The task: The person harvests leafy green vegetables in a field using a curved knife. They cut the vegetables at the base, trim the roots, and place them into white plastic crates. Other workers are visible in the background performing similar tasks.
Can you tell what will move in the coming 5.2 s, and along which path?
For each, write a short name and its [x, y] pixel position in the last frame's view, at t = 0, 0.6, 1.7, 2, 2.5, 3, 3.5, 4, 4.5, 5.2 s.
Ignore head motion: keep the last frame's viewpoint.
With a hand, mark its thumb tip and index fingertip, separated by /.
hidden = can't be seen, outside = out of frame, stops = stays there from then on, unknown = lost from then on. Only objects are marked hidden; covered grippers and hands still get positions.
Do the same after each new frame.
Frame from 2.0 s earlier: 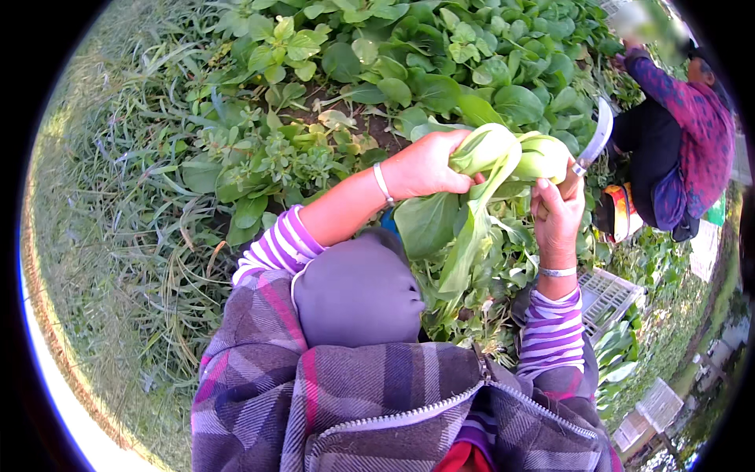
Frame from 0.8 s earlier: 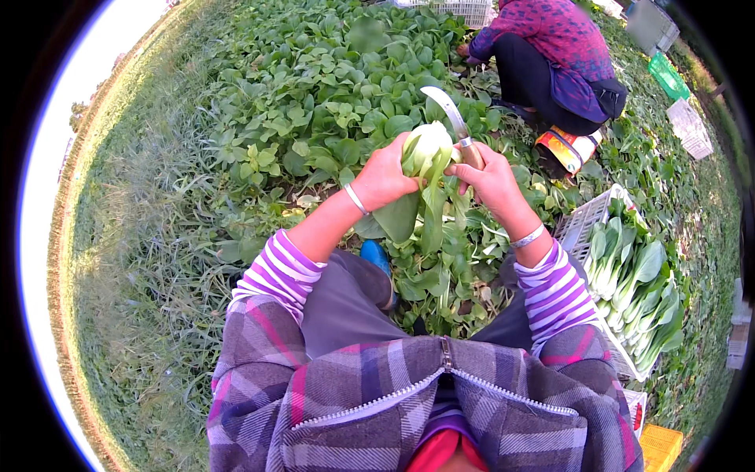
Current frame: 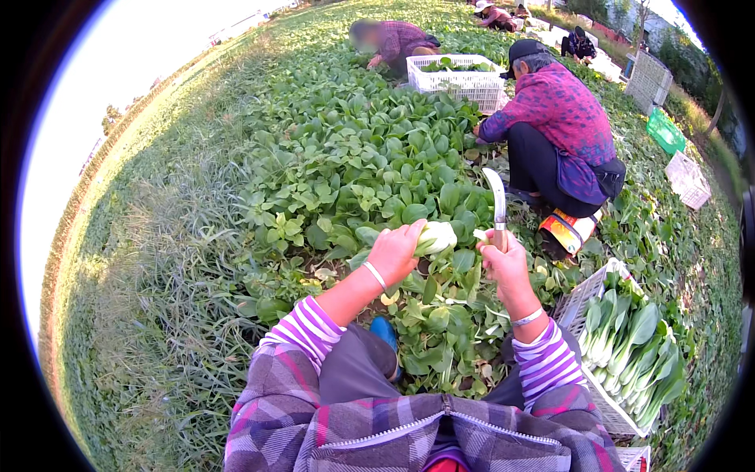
curved knife with wooden handle: [499, 223] [472, 239] hidden hidden hidden hidden [520, 233] [522, 220] [462, 243] [371, 232]
bunch of bok choy: [415, 241] [423, 252] [439, 262] [429, 304] [460, 319] [484, 289] [531, 270] [601, 265] [609, 293] hidden
left hand: [415, 257]/[427, 223] [418, 261]/[435, 233] [448, 267]/[460, 245] [447, 298]/[461, 267] [468, 316]/[475, 302] [492, 288]/[496, 274] [527, 268]/[530, 250] [537, 292]/[545, 254] [484, 296]/[484, 274] [415, 324]/[419, 303]
right hand: [482, 249]/[485, 239] [460, 264]/[465, 253] [473, 250]/[482, 218] [466, 300]/[446, 279] [486, 321]/[484, 303] [523, 289]/[524, 268] [545, 276]/[550, 249] [606, 252]/[608, 245] [613, 284]/[631, 283] [389, 253]/[375, 252]

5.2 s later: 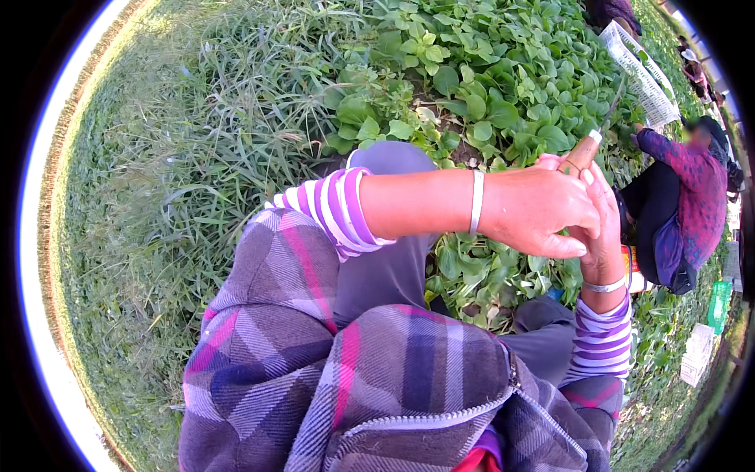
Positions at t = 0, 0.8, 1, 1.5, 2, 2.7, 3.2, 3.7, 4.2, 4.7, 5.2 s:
curved knife with wooden handle: [595, 137] [462, 143] [457, 142] [421, 134] [435, 129] [456, 122] [403, 150] [413, 194] [383, 156] [377, 168] [414, 127]
bunch of bok choy: hidden hidden hidden hidden [382, 126] [418, 128] [374, 56] [371, 140] [342, 146] [335, 154] [371, 137]
left hand: [571, 257]/[588, 241] [387, 162]/[388, 156] [419, 142]/[423, 137] [403, 112]/[403, 109] [386, 131]/[387, 128] [420, 135]/[420, 125] [390, 61]/[387, 51] [376, 142]/[376, 138] [345, 153]/[340, 140] [340, 159]/[334, 158] [372, 142]/[372, 136]
right hand: [589, 169]/[563, 150] [458, 147]/[463, 156] [456, 147]/[453, 155] [418, 138]/[419, 143] [418, 147]/[423, 153] [447, 126]/[445, 128] [403, 154]/[406, 160] [418, 197]/[421, 195] [381, 158]/[386, 164] [376, 170]/[381, 173] [401, 132]/[403, 134]

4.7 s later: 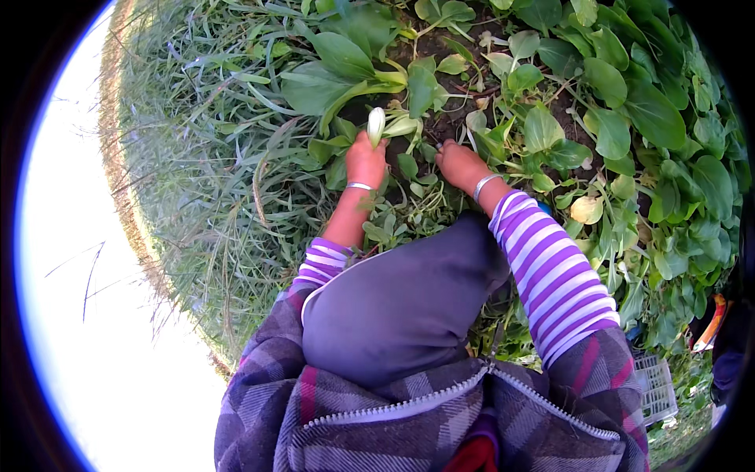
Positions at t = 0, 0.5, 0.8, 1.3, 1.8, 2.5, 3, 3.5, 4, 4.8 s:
curved knife with wooden handle: [439, 146] [483, 107] [478, 97] [436, 95] [431, 109] [464, 114] [658, 182] hidden hidden hidden
bunch of bok choy: [373, 135] [406, 138] [426, 147] [389, 89] [368, 114] [382, 115] [518, 122] [670, 462] outside [623, 430]
left hand: [381, 141]/[373, 139] [409, 149]/[409, 130] [418, 154]/[428, 108] [383, 99]/[373, 60] [370, 126]/[358, 103] [387, 132]/[374, 112] [526, 171]/[541, 115] unknown
right hand: [436, 154]/[446, 149] [459, 126]/[466, 116] [447, 127]/[459, 110] [424, 102]/[428, 109] [424, 117]/[431, 122] [460, 128]/[470, 119] [618, 203]/[638, 163] unknown

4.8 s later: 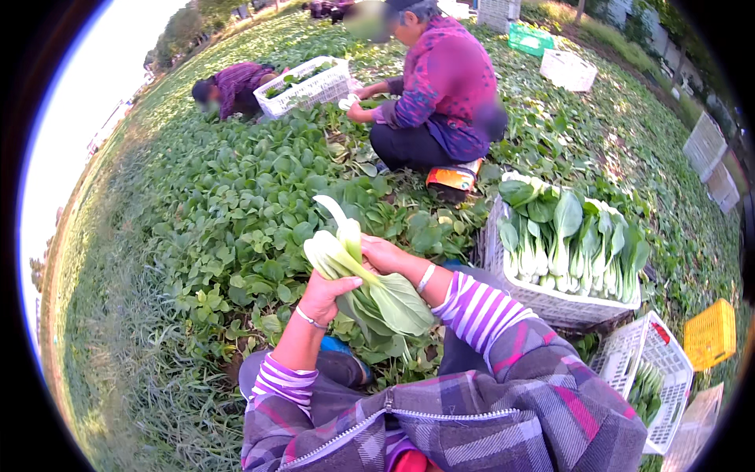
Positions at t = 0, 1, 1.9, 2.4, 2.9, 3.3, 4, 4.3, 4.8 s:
curved knife with wooden handle: hidden [362, 218] [346, 224] [454, 299] [455, 277] [465, 282] [491, 286] [522, 281] [498, 271]
bunch of bok choy: [360, 281] [508, 176] [533, 202] stops
left hand: [360, 282]/[359, 254] [390, 256]/[374, 225] [360, 256]/[361, 238] [417, 382]/[441, 354] [440, 328]/[450, 281] [434, 305]/[446, 280] [458, 296]/[479, 274] [491, 289]/[511, 274] [469, 276]/[487, 261]
right hand: [351, 242]/[339, 244] [499, 158]/[503, 149] [502, 198]/[500, 189] [431, 321]/[415, 313] [435, 299]/[425, 295] [451, 304]/[441, 288] [437, 372]/[437, 369] [479, 373]/[482, 367] [436, 395]/[435, 394]

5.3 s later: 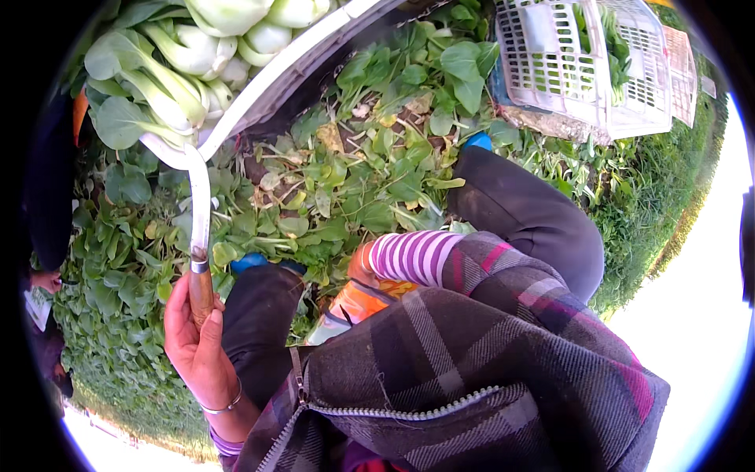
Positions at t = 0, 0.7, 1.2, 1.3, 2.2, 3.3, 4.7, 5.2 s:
curved knife with wooden handle: [199, 264] [310, 233] [425, 237] [438, 243] [503, 181] [712, 173] [676, 157] [677, 156]
orange and green padded stool: [360, 304] [395, 253] [476, 133] [475, 132] [485, 112] [504, 151] stops
empty pinkish-white plastic crate: [681, 77] [681, 77] [681, 77] [681, 77] [681, 77] [681, 77] [656, 76] [659, 80]
left hand: [211, 312]/[184, 275] [305, 286]/[281, 246] [407, 298]/[398, 251] [417, 299]/[411, 251] [499, 252]/[484, 204] [710, 212]/[711, 179] [683, 177]/[675, 165] [684, 175]/[676, 165]
right hand: [359, 282]/[358, 280] [459, 234]/[445, 217] [531, 156]/[515, 127] [530, 153]/[513, 128] [495, 122]/[493, 98] [670, 241]/[669, 234] [663, 92]/[666, 85] [667, 100]/[664, 94]

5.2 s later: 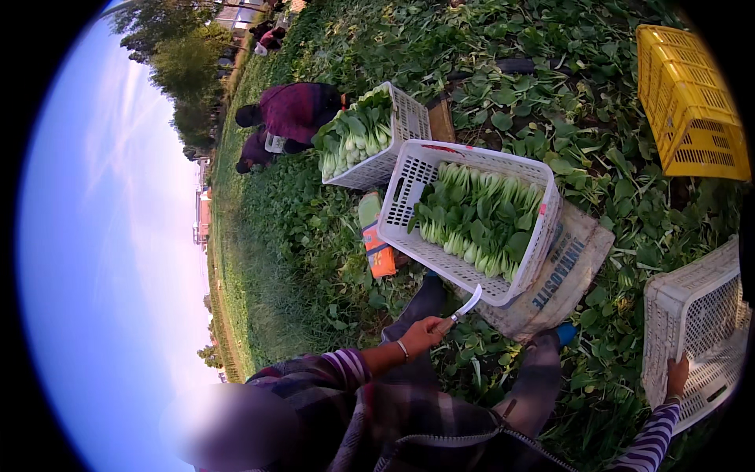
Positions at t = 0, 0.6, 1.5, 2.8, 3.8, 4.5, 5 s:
curved knife with wooden handle: [454, 317] [407, 255] [258, 276] [348, 250] [390, 239] [393, 241] [383, 229]
empty pinkish-white plastic crate: [698, 336] [625, 323] [231, 224] [344, 251] stops
left hand: [443, 337]/[447, 325] [401, 284]/[408, 264] [261, 282]/[264, 275] [348, 270]/[352, 257] [380, 307]/[380, 293] [369, 301]/[370, 292] [371, 296]/[373, 288]
right hand: [673, 362]/[678, 353] [715, 376]/[713, 373] [205, 211]/[205, 200] [339, 275]/[350, 271] [393, 248]/[401, 242] [395, 251]/[400, 245] [386, 241]/[389, 231]

